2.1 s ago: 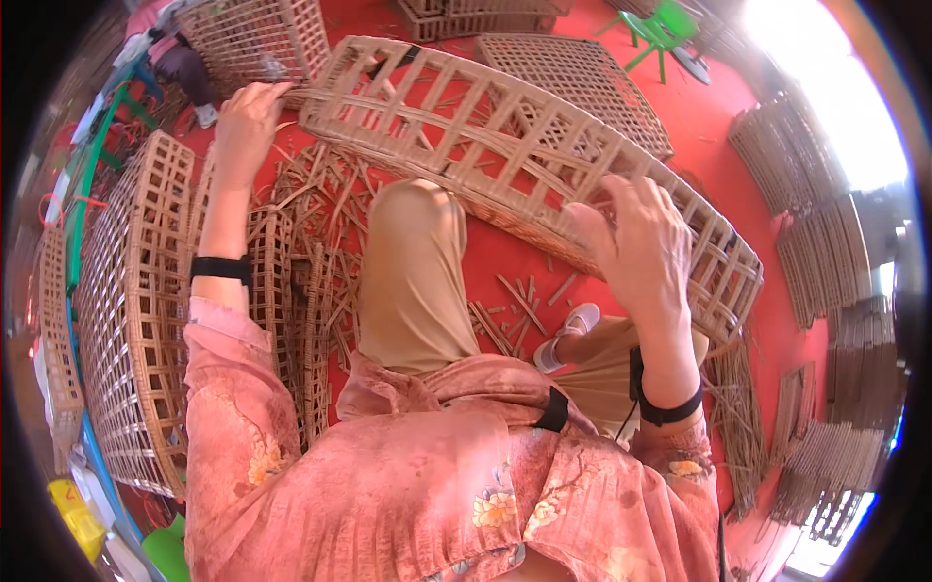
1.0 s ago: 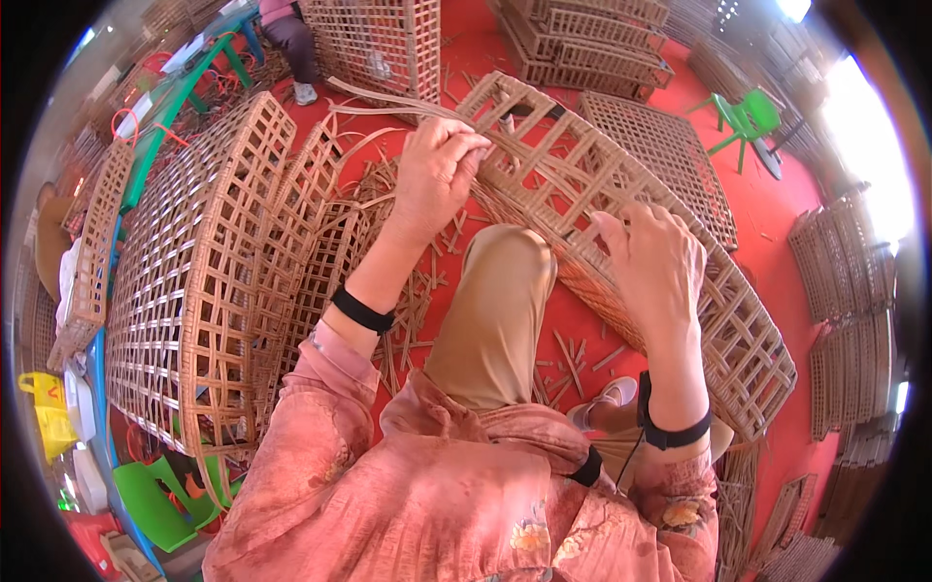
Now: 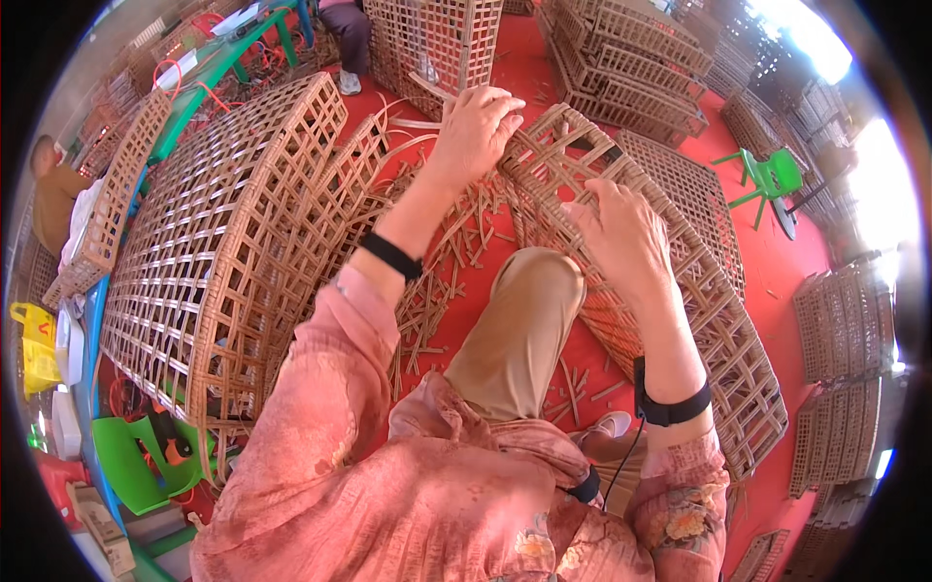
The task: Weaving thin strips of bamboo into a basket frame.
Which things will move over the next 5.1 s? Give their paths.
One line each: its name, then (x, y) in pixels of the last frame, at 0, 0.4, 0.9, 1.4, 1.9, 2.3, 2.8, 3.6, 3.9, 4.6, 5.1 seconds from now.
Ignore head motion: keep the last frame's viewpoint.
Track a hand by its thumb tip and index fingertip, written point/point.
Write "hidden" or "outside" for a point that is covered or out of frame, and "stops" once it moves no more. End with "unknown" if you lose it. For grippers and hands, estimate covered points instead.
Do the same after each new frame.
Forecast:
woven bamboo basket frame: (663, 269) (671, 276) (664, 269) (653, 269) (687, 308) (693, 282) (647, 240) (644, 242) (637, 246) (644, 258) (632, 248)
bunch of thin bamboo strips: (459, 119) (513, 140) (526, 156) (517, 143) (528, 113) (574, 110) (574, 135) (586, 233) (553, 203) (580, 244) (576, 221)
left hand: (520, 118)/(519, 113) (512, 132)/(492, 129) (534, 145)/(503, 140) (511, 130)/(500, 129) (514, 104)/(499, 101) (582, 104)/(572, 99) (550, 155)/(548, 161) (472, 243)/(468, 246) (440, 236)/(435, 237) (490, 258)/(488, 261) (460, 216)/(458, 212)
right hand: (576, 208)/(599, 191) (574, 220)/(597, 189) (581, 254)/(600, 212) (624, 361)/(642, 333) (609, 296)/(628, 266) (690, 297)/(691, 268) (725, 257)/(730, 246) (737, 311)/(736, 330) (720, 323)/(722, 333) (756, 323)/(761, 328) (728, 320)/(730, 333)

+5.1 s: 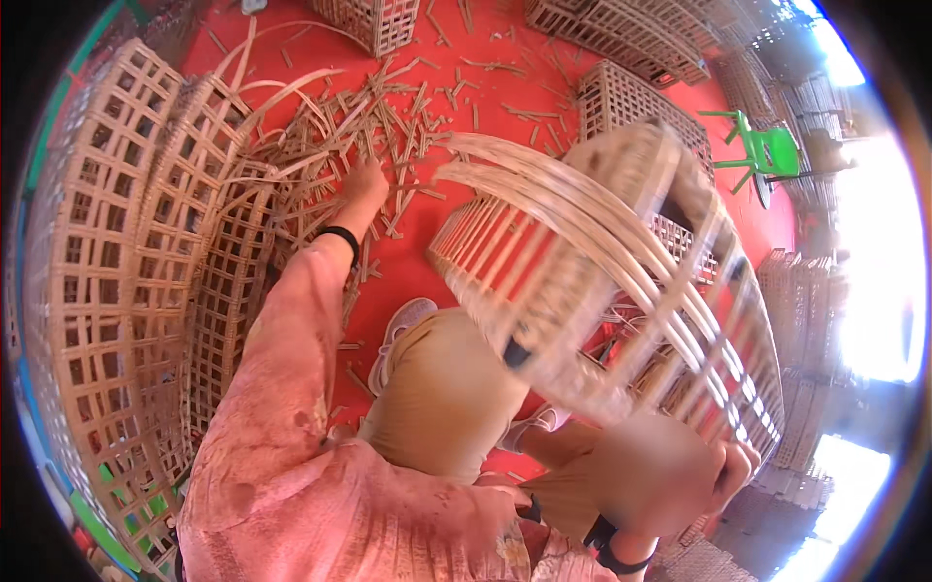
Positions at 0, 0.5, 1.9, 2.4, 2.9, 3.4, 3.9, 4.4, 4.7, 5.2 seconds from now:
woven bamboo basket frame: (619, 284) (680, 392) (679, 419) (690, 421) (701, 417) (702, 440) (700, 435) (696, 414) (708, 410) (708, 420)
bunch of thin bamboo strips: (532, 175) (523, 142) hidden hidden hidden hidden hidden hidden hidden hidden
left hand: (375, 167)/(372, 160) (579, 183)/(495, 168) (561, 248)/(576, 173) (498, 288)/(576, 182) (510, 299)/(551, 225) (556, 339)/(614, 301) (548, 328)/(599, 310) (616, 413)/(674, 401) (613, 395)/(656, 389) (647, 433)/(704, 430)
right hand: (719, 449)/(715, 454) (699, 423)/(729, 400) (643, 430)/(709, 417) (609, 362)/(691, 319) (596, 366)/(634, 349) (597, 364)/(649, 349) (586, 357)/(635, 356) (647, 424)/(696, 409) (642, 422)/(679, 419) (667, 449)/(710, 436)

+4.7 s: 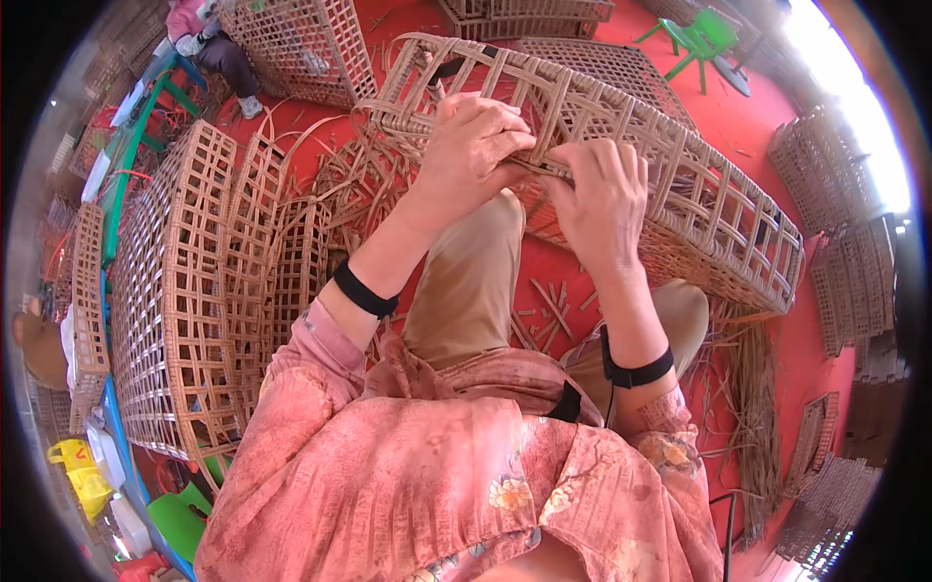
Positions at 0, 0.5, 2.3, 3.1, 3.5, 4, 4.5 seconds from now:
woven bamboo basket frame: (597, 145) (608, 155) (659, 194) (676, 216) (686, 230) (693, 238) (686, 239)
left hand: (520, 175)/(527, 144) (580, 200)/(608, 161) (674, 265)/(706, 251) (701, 304)/(729, 291) (712, 334)/(747, 317) (717, 334)/(740, 331) (701, 318)/(734, 322)
right hand: (553, 182)/(560, 152) (612, 207)/(627, 168) (708, 283)/(720, 261) (724, 320)/(742, 311) (725, 341)/(746, 330) (726, 345)/(744, 337) (742, 364)/(753, 362)

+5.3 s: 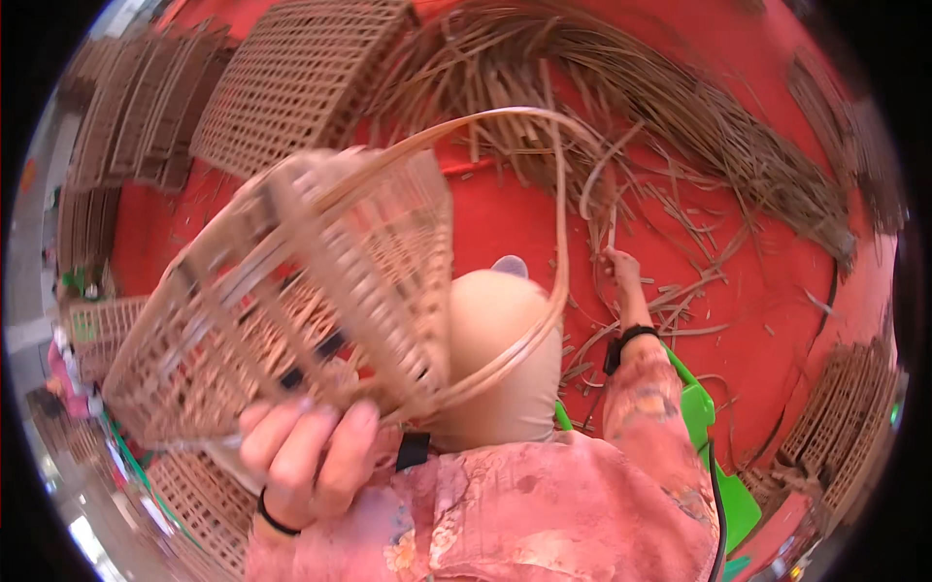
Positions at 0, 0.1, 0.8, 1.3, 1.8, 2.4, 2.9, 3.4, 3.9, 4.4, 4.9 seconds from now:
woven bamboo basket frame: (291, 298) (297, 292) (281, 256) stops
long thin bamboo strip: (612, 233) (629, 234) (385, 560) (308, 569) (359, 511) (433, 329) (406, 328) (372, 340) (327, 351) (298, 353) (272, 372)
left hand: (370, 420)/(365, 411) (383, 407)/(391, 395) (346, 554)/(366, 543) (210, 562)/(208, 559) (317, 514)/(306, 508) (358, 341)/(344, 321) (295, 355)/(296, 341) (274, 371)/(262, 351) (237, 380)/(230, 367) (216, 387)/(198, 366) (198, 399)/(180, 386)
right hand: (610, 251)/(609, 253) (631, 244)/(627, 244) (384, 567)/(370, 562) outside (438, 518)/(437, 504) (482, 320)/(501, 309) (509, 295)/(530, 291) (508, 296)/(532, 290) (484, 296)/(504, 283) (534, 281)/(544, 277) (481, 291)/(506, 285)

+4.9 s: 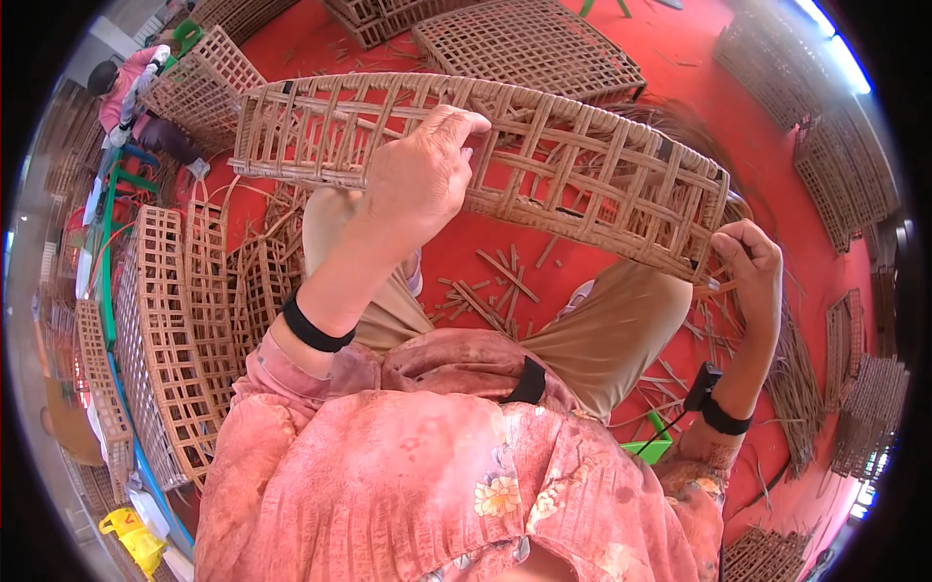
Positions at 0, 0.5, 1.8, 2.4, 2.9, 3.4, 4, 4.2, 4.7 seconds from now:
long thin bamboo strip: (597, 189) (588, 186) (478, 193) (434, 169) (413, 160) (403, 159) (136, 213) (261, 212) (365, 171)
left hand: (468, 152)/(482, 127) (461, 148)/(477, 121) (413, 159)/(428, 124) (384, 151)/(381, 138) (351, 150)/(361, 113) (347, 152)/(351, 124) (79, 238)/(68, 244) (185, 163)/(180, 157) (317, 158)/(318, 130)
right hand: (718, 236)/(720, 243) (722, 228)/(726, 227) (527, 221)/(530, 234) (482, 187)/(489, 190) (464, 170)/(476, 174) (468, 173)/(481, 174) (210, 203)/(216, 185) (300, 229)/(301, 223) (412, 200)/(416, 202)

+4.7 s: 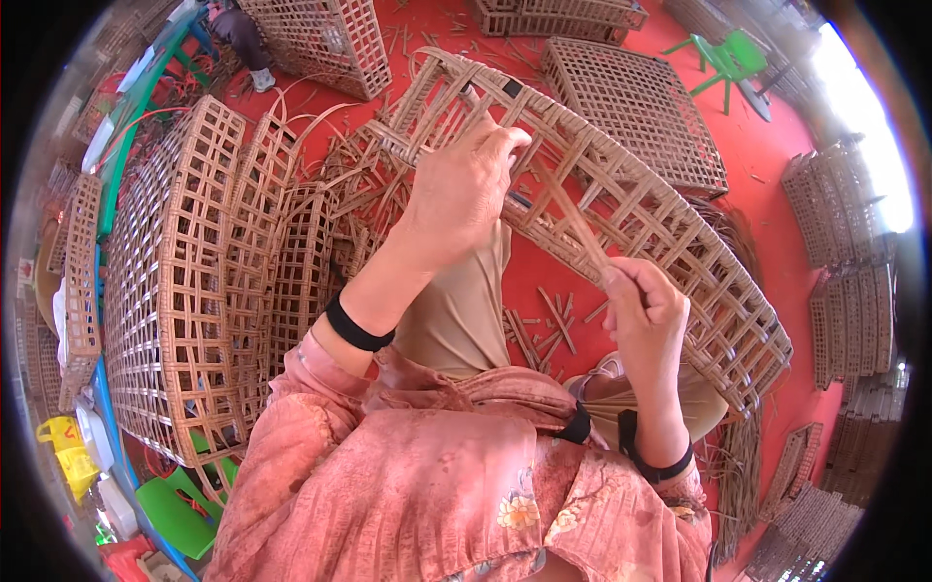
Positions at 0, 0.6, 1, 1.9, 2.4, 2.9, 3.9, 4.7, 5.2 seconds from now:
woven bamboo basket frame: (597, 204) (597, 204) (597, 204) (586, 192) (586, 194) (584, 192) (526, 169) (596, 166) (589, 154)
long thin bamboo strip: (572, 218) (553, 202) (543, 181) (350, 57) (446, 58) (461, 106) (376, 88) (472, 99) (452, 82)
left hand: (510, 165)/(534, 139) (492, 146)/(505, 115) (474, 131)/(486, 114) (245, 17)/(246, 11) (420, 99)/(394, 64) (420, 102)/(409, 72) (320, 73)/(327, 77) (469, 94)/(456, 102) (418, 86)/(432, 92)
right hand: (611, 275)/(606, 275) (598, 245)/(599, 248) (582, 216)/(586, 218) (498, 146)/(500, 111) (483, 85)/(488, 111) (490, 119)/(498, 145) (477, 163)/(489, 122) (613, 229)/(620, 199) (645, 207)/(654, 177)

